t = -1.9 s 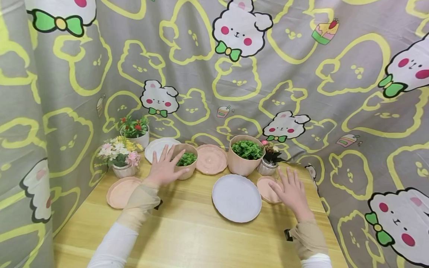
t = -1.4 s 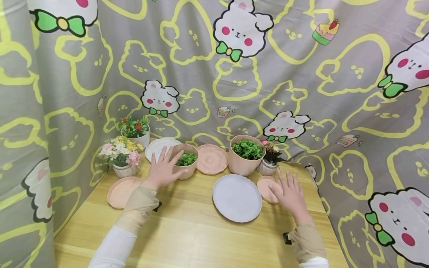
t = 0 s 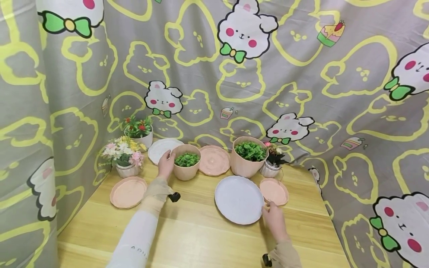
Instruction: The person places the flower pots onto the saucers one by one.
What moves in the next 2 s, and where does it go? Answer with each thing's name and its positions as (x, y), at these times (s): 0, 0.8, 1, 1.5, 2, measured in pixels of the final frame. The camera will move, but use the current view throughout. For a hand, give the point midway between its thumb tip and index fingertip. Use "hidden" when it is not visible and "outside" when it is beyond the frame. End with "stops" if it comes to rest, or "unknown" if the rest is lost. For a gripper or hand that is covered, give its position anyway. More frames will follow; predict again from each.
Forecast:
right hand: (267, 209) (266, 210) (266, 211) (267, 210) (245, 184)

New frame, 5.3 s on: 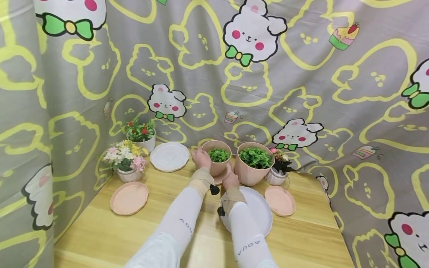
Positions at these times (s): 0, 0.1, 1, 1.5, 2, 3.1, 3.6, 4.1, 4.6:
left hand: (203, 149) (203, 149) (202, 141) (207, 140) (214, 141) (238, 154) stops

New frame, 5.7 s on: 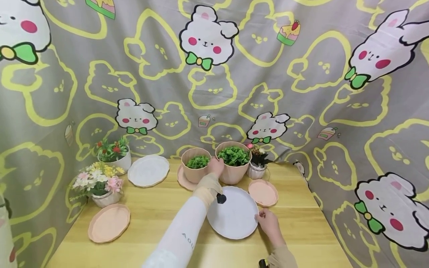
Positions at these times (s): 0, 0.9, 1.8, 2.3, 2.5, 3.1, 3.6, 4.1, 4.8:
large pink pot with green plant: (233, 162) (233, 162) (237, 169) (239, 186) (239, 194) (238, 198) (238, 198) (238, 198) (231, 197)
left hand: (220, 160) (222, 160) (222, 162) (221, 176) (221, 181) (220, 184) (217, 187) (207, 203) (201, 213)

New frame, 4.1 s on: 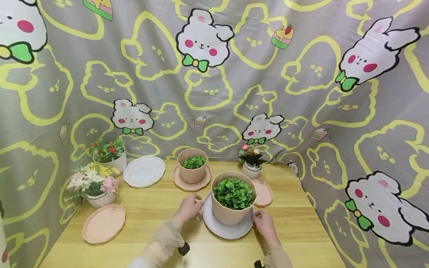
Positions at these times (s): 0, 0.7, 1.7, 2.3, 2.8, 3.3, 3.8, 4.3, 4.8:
large pink pot with green plant: (233, 197) (227, 196) (215, 195) stops
large pale lavender saucer: (228, 214) (223, 213) (211, 211) stops
small pink saucer: (260, 193) (260, 193) (260, 193) (260, 193) (258, 193) (260, 194) (263, 201) (265, 206) (266, 207)
left hand: (203, 202) (197, 213) (184, 206) (184, 183) (200, 165) (217, 167) (246, 177) (260, 190) (258, 205)
right hand: (254, 219) (248, 218) (237, 216) (256, 206) (274, 202) (275, 206) (280, 211) (283, 215) (283, 216)

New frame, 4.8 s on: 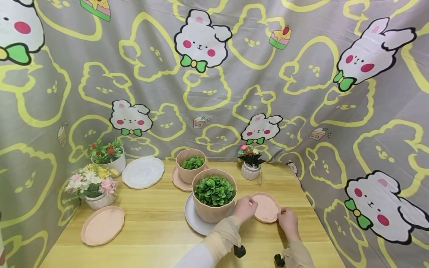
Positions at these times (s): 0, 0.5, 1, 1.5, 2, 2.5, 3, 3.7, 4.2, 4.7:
left hand: (257, 205) (249, 212) (248, 212) (248, 214) stops
right hand: (282, 216) (280, 216) (279, 216) (278, 199) (266, 176) (259, 172) (254, 171) (252, 170) (254, 168) (257, 171)

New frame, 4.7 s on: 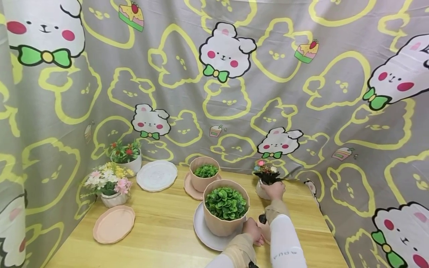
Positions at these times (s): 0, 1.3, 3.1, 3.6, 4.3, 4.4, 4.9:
small white pot with dark leaves and flowers: (267, 182) (284, 204) (277, 216) stops
left hand: (261, 233) (260, 232) (270, 221) (265, 208) (198, 188) (190, 189) (146, 198)
right hand: (272, 186) (288, 207) (281, 220) (294, 214) (270, 194) (265, 193) (234, 187)

